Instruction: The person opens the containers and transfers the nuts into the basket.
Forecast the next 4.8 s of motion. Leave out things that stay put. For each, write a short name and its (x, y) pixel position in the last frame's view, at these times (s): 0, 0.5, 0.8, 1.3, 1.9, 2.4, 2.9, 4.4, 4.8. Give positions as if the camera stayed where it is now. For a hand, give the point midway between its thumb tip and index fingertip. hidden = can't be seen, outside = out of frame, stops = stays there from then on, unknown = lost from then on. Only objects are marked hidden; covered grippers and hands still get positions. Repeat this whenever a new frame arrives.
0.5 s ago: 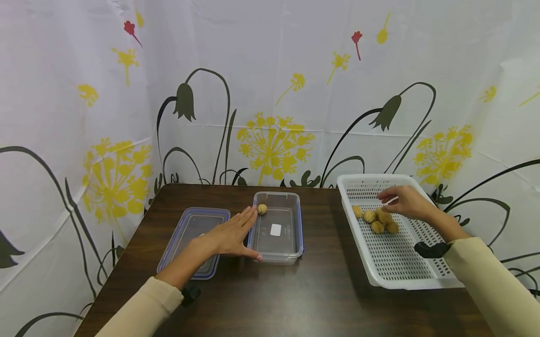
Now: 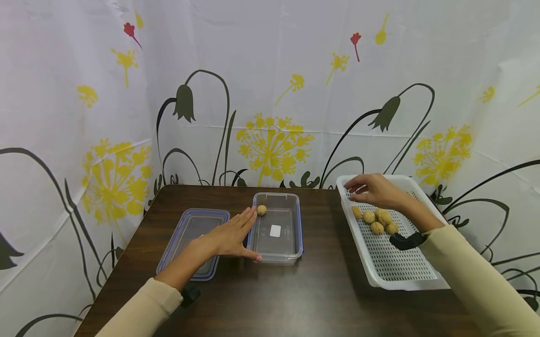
round tan walnut: (262, 210) (262, 210) (262, 210) (262, 210) (262, 210) (261, 216) (259, 222) (273, 222) (289, 218)
right hand: (335, 193) (300, 195) (285, 198) (266, 207) (256, 212) (254, 215) (251, 222) (262, 224) (277, 218)

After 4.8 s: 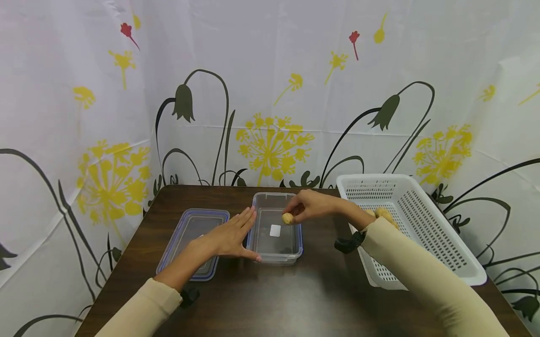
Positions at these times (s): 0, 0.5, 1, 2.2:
round tan walnut: (288, 218) (317, 208) (350, 203) (362, 225)
right hand: (277, 218) (305, 208) (337, 203) (350, 224)

